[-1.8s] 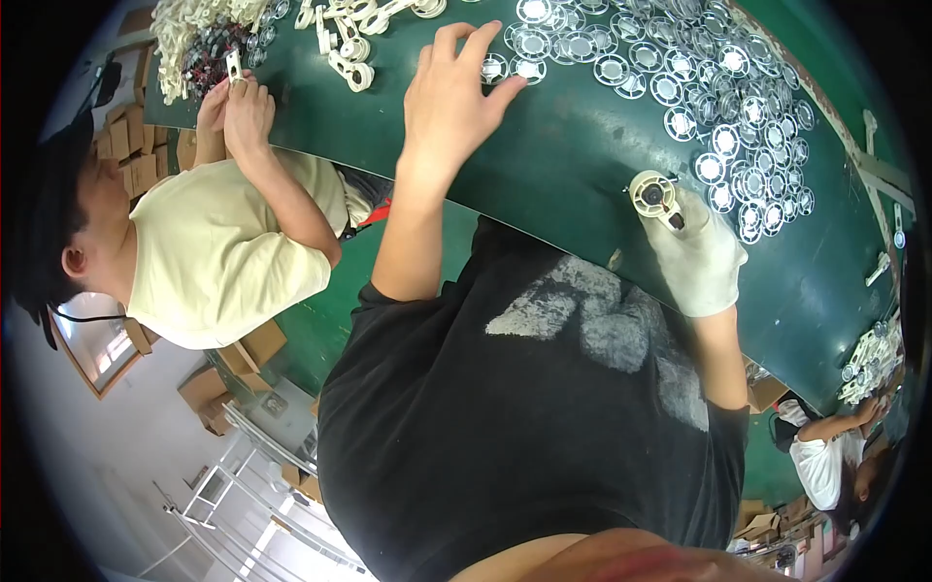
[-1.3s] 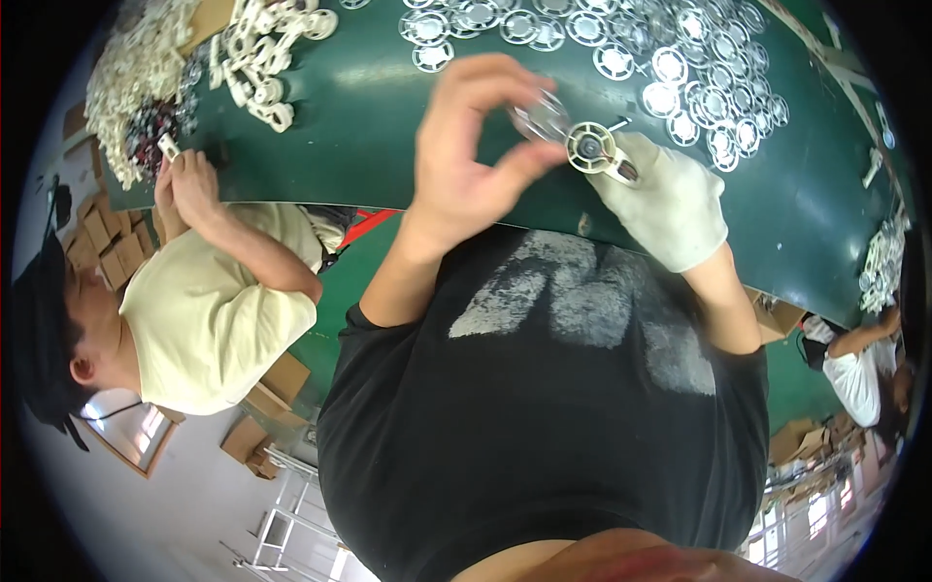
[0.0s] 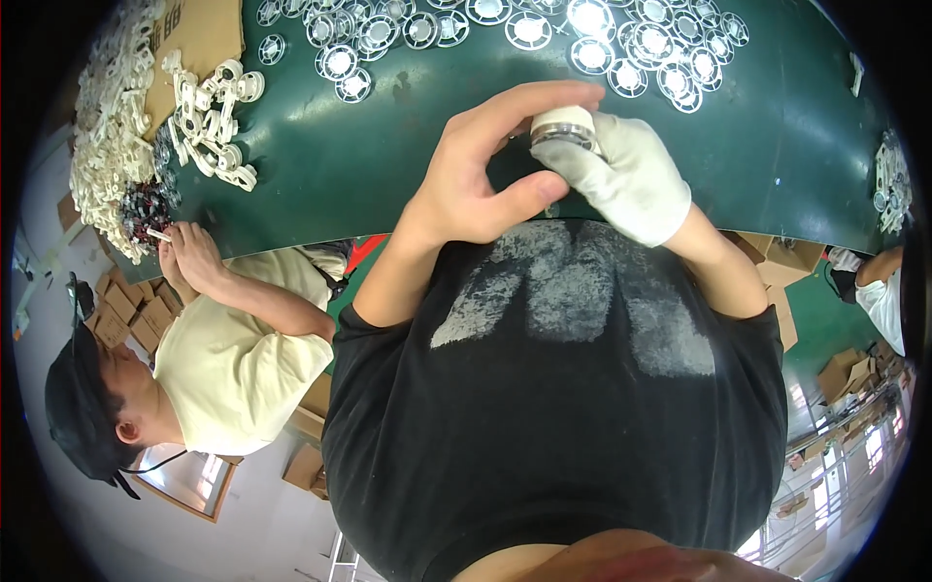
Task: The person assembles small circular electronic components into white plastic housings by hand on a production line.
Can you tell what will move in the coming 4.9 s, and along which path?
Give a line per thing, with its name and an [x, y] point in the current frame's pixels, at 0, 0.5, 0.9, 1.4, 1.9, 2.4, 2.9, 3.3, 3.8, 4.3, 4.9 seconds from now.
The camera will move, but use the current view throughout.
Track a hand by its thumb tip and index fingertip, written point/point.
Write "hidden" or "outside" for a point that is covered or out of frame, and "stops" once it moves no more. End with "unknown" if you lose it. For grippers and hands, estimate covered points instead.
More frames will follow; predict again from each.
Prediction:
white plastic housing: [564, 122] outside hidden hidden hidden hidden hidden hidden hidden hidden hidden
white plastic housing: hidden hidden hidden [259, 116] [594, 113] [606, 118] [594, 111] [571, 126] [576, 134] [578, 117] [571, 116]
round silver spoked disc: hidden hidden hidden hidden hidden [432, 24] [529, 79] [551, 118] [553, 127] [575, 136] [546, 81]
left hand: [569, 164]/[583, 100] outside [223, 95]/[212, 89] [273, 117]/[245, 119] [471, 75]/[461, 18] [448, 44]/[428, 9] [536, 110]/[529, 42] [584, 156]/[535, 81] [562, 165]/[561, 89] [568, 161]/[591, 100] [561, 62]/[573, 47]
right hand: [538, 154]/[527, 145] [578, 150]/[575, 94] [571, 170]/[559, 132] [551, 165]/[537, 127] [584, 133]/[590, 100] [596, 137]/[602, 108] [585, 127]/[594, 102] [580, 150]/[574, 107] [573, 141]/[580, 113] [551, 157]/[549, 143] [593, 155]/[598, 97]

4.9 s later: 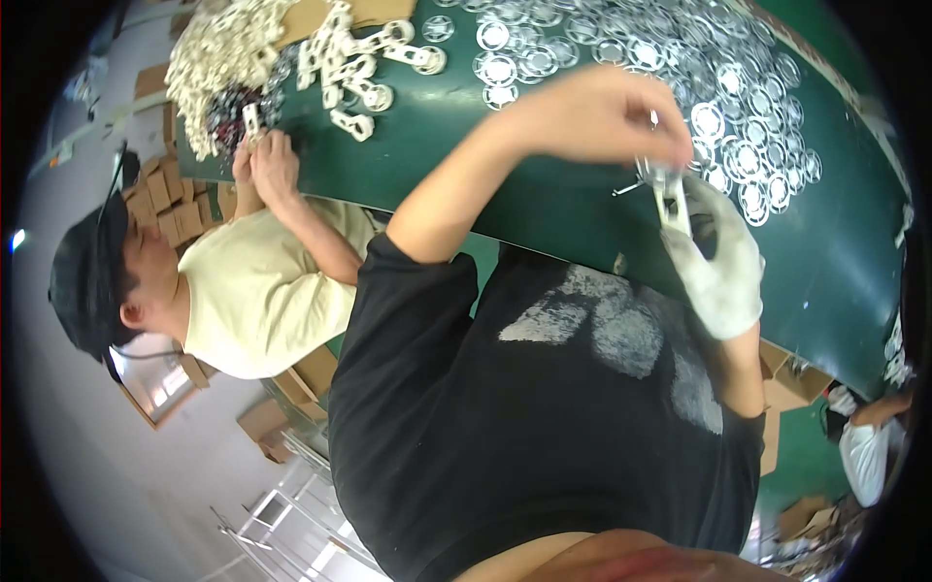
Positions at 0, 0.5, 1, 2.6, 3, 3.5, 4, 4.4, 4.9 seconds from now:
white plastic housing: [418, 58] [418, 58] [422, 82] [648, 149] [721, 168] [681, 187] [671, 199] [673, 212] [671, 229]
round silver spoked disc: [602, 88] [602, 88] [602, 88] [602, 88] [601, 91] [598, 140] [642, 176] [658, 196] [663, 227]
white plastic housing: [386, 36] [412, 37] [444, 39] stops
left hand: [677, 147]/[687, 138] [416, 32]/[403, 7] [380, 82]/[403, 64] [583, 134]/[605, 118] [603, 126]/[621, 100] [602, 130]/[601, 113] [631, 201]/[655, 147] [650, 226]/[679, 175] [649, 244]/[687, 201]
right hand: [673, 230]/[691, 184] [667, 234]/[667, 200] [642, 216]/[642, 174] [679, 197]/[630, 176] [732, 186]/[698, 173] [670, 214]/[682, 193] [673, 217]/[670, 198] [672, 224]/[669, 204] [644, 237]/[647, 251]

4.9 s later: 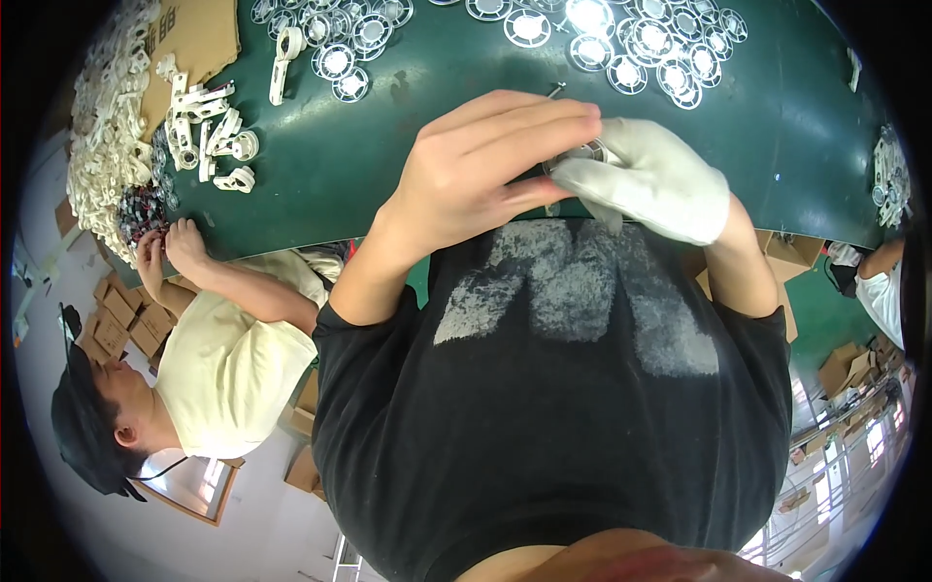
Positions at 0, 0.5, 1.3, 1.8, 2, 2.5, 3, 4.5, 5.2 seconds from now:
white plastic housing: [585, 151] [579, 116] hidden hidden hidden hidden hidden hidden hidden
white plastic housing: [284, 58] [284, 58] [265, 61] [575, 103] [600, 114] [604, 102] [597, 105] [560, 100] hidden
round silver spoked disc: hidden hidden hidden hidden hidden [453, 52] [459, 78] [557, 121] hidden
left hand: [567, 177]/[591, 113] [584, 122]/[598, 99] [290, 59]/[264, 38] [543, 105]/[518, 73] [419, 34]/[368, 11] [479, 73]/[438, 39] [472, 110]/[459, 54] [582, 158]/[596, 76] outside
right hand: [556, 172]/[570, 185] [558, 145]/[566, 121] [558, 142]/[548, 108] [566, 119]/[570, 71] [577, 123]/[589, 94] [579, 118]/[596, 98] [596, 116]/[599, 93] [534, 134]/[534, 112] [589, 124]/[578, 81]

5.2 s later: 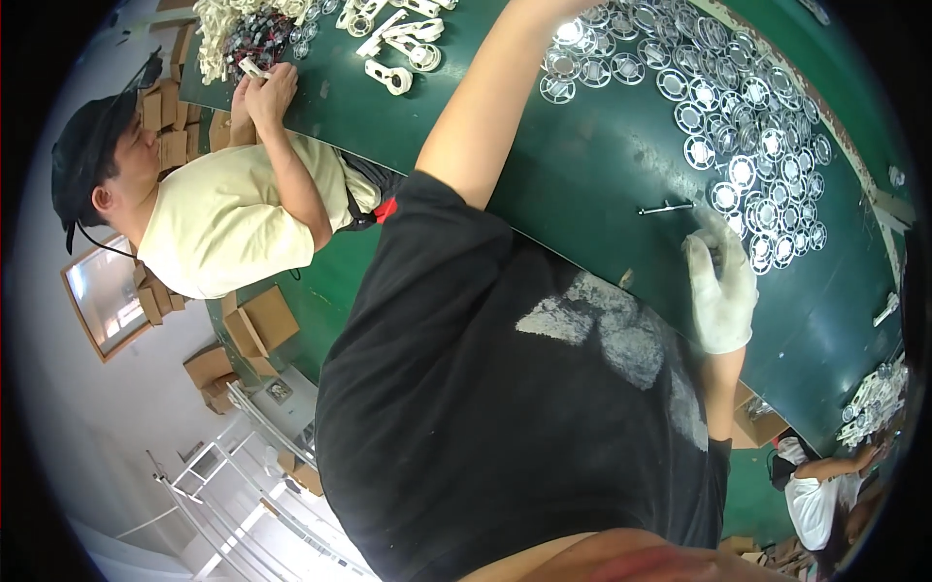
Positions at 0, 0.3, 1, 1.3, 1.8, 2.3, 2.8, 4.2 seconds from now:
white plastic housing: [415, 52] [420, 48] [695, 224] [715, 240] [698, 238] [697, 244] [704, 229] hidden
round silver spoked disc: [700, 151] [700, 151] [700, 151] [672, 161] [692, 220] [688, 227] [694, 240] hidden
white plastic housing: [389, 76] [389, 76] [389, 76] [389, 76] [389, 76] [389, 76] [389, 76] [566, 125]
left hand: outside [458, 49]/[412, 30] [690, 189]/[703, 179] [661, 175]/[673, 158] [689, 202]/[691, 191] [676, 250]/[717, 212] [695, 267]/[731, 228] [550, 162]/[551, 103]
right hand: [695, 243]/[705, 210] [686, 245]/[693, 214] [684, 244]/[700, 237] [706, 250]/[716, 244] [689, 243]/[699, 237] [692, 250]/[699, 242] [680, 240]/[674, 229] [656, 240]/[669, 190]

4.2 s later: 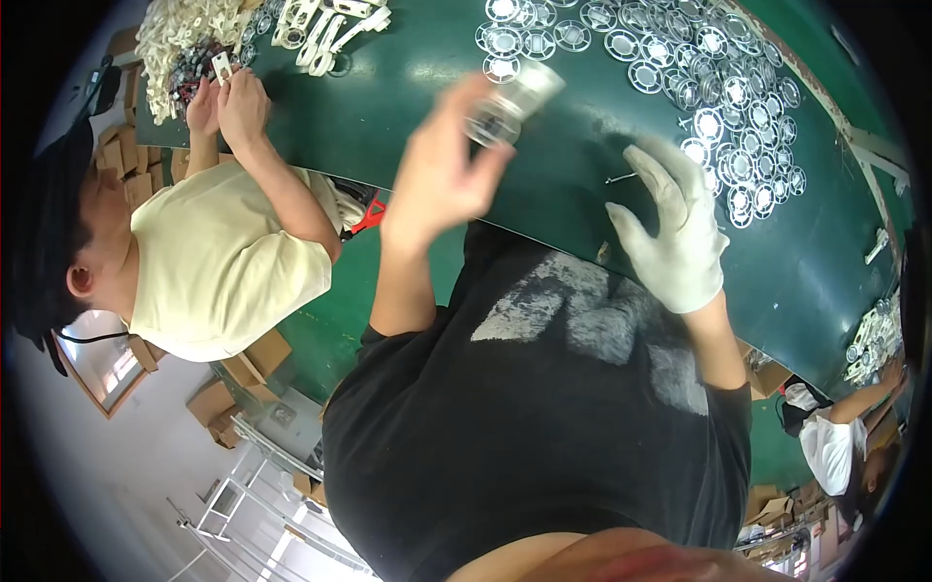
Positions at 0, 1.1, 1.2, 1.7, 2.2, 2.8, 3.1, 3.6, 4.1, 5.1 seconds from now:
white plastic housing: [510, 106] [639, 194] [639, 195] [650, 190] [666, 196] [677, 201] [666, 207] hidden hidden hidden
round silver spoked disc: [501, 65] [543, 98] [542, 94] [579, 100] [650, 181] [669, 212] [658, 212] hidden hidden hidden
white plastic housing: hidden hidden hidden hidden hidden hidden hidden hidden [376, 19] [675, 192]
round silver spoked disc: [645, 77] [645, 77] [645, 77] [645, 77] [645, 77] [645, 77] [645, 77] [645, 77] [645, 77] [661, 164]
left hand: [500, 148]/[490, 87] [531, 92]/[527, 93] [526, 83]/[523, 85] [588, 133]/[576, 85] [632, 202]/[665, 159] [634, 221]/[698, 184] [670, 229]/[687, 205] outside [393, 24]/[376, 11] [639, 183]/[670, 138]
right hand: [624, 209]/[628, 156] [640, 203]/[650, 187] [639, 205]/[651, 189] [651, 198]/[660, 188] [663, 194]/[672, 184] [638, 215]/[627, 217] [635, 219]/[634, 191] [670, 216]/[674, 176] [633, 222]/[636, 177] [676, 205]/[685, 190]

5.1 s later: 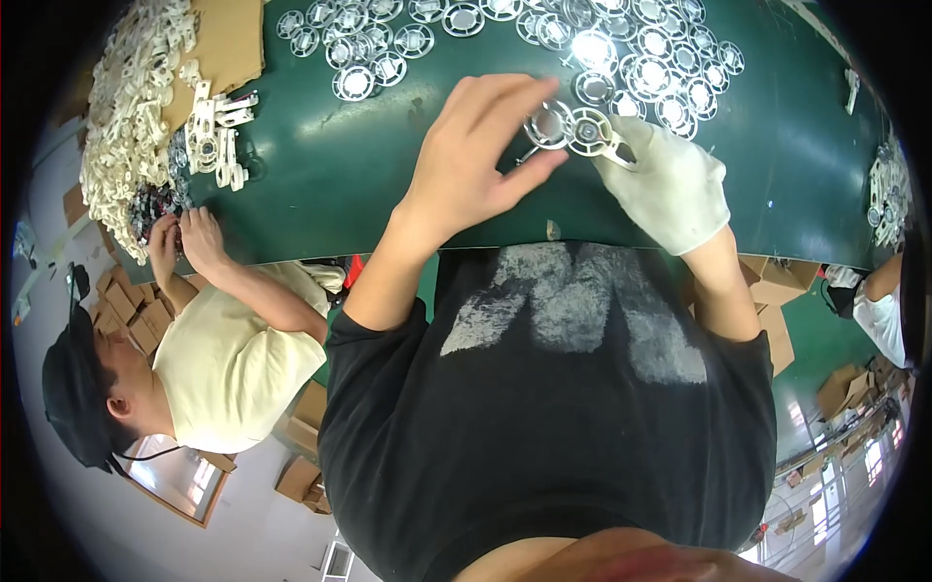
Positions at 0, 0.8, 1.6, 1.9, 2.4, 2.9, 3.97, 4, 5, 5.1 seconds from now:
white plastic housing: [599, 137] [600, 160] hidden hidden hidden hidden hidden hidden hidden hidden
round silver spoked disc: [548, 124] [588, 173] hidden hidden hidden hidden hidden hidden hidden hidden
white plastic housing: hidden hidden hidden hidden [512, 121] [582, 143] [584, 163] [581, 165] hidden hidden
round silver spoked disc: [352, 83] [352, 83] [352, 83] [352, 83] [352, 83] [354, 83] [553, 161] [555, 169] hidden hidden
left hand: [551, 148]/[552, 89] [576, 194]/[606, 134] outside [227, 100]/[193, 112] [471, 139]/[463, 82] [391, 80]/[350, 66] [570, 186]/[557, 128] [571, 192]/[562, 136] outside [245, 21]/[230, 18]
right hand: [603, 150]/[609, 129] [564, 184]/[572, 185] [605, 166]/[602, 124] [595, 178]/[586, 142] [568, 160]/[552, 103] [576, 158]/[590, 127] [566, 181]/[565, 162] [567, 180]/[566, 178] [581, 169]/[577, 128] [577, 176]/[570, 136]

